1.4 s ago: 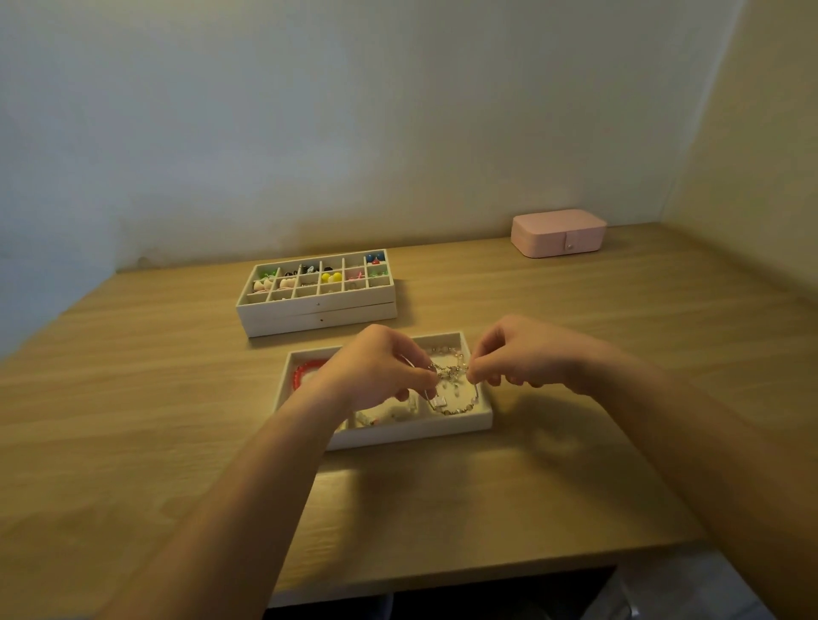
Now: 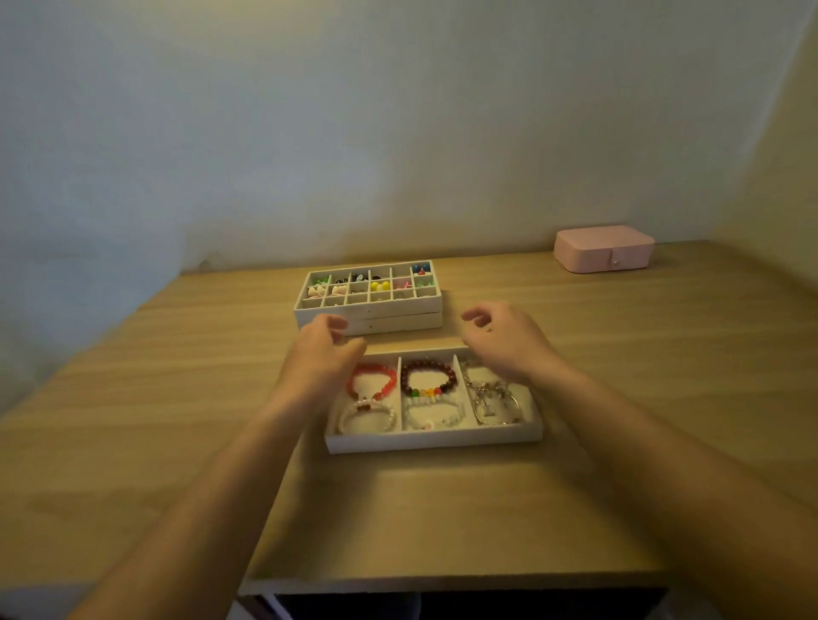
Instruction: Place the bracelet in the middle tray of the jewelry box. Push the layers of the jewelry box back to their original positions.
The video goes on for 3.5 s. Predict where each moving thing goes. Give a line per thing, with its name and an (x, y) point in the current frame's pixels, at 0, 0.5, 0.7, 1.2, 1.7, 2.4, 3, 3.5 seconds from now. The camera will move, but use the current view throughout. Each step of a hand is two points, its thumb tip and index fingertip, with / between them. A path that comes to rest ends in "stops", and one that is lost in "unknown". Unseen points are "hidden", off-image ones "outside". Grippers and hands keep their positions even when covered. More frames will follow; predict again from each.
stacked white jewelry trays with earring compartments: (369, 297) (368, 298) (367, 295) (400, 285) (421, 371) (427, 367) (442, 359) (475, 317)
white three-compartment bracelet tray: (432, 400) (432, 400) (432, 400) (432, 400) (432, 400) (432, 400) (432, 400) (475, 374)
left hand: (363, 338)/(348, 320) (307, 277)/(313, 292) (305, 275)/(322, 291) (314, 267)/(338, 278) (321, 359)/(340, 366) (308, 351)/(355, 358) (309, 373)/(346, 380) (397, 378)/(398, 355)
right hand: (461, 328)/(456, 311) (417, 266)/(428, 286) (414, 266)/(412, 280) (481, 247)/(458, 268) (525, 339)/(501, 357) (515, 330)/(490, 345) (573, 354)/(533, 349) (541, 382)/(550, 318)

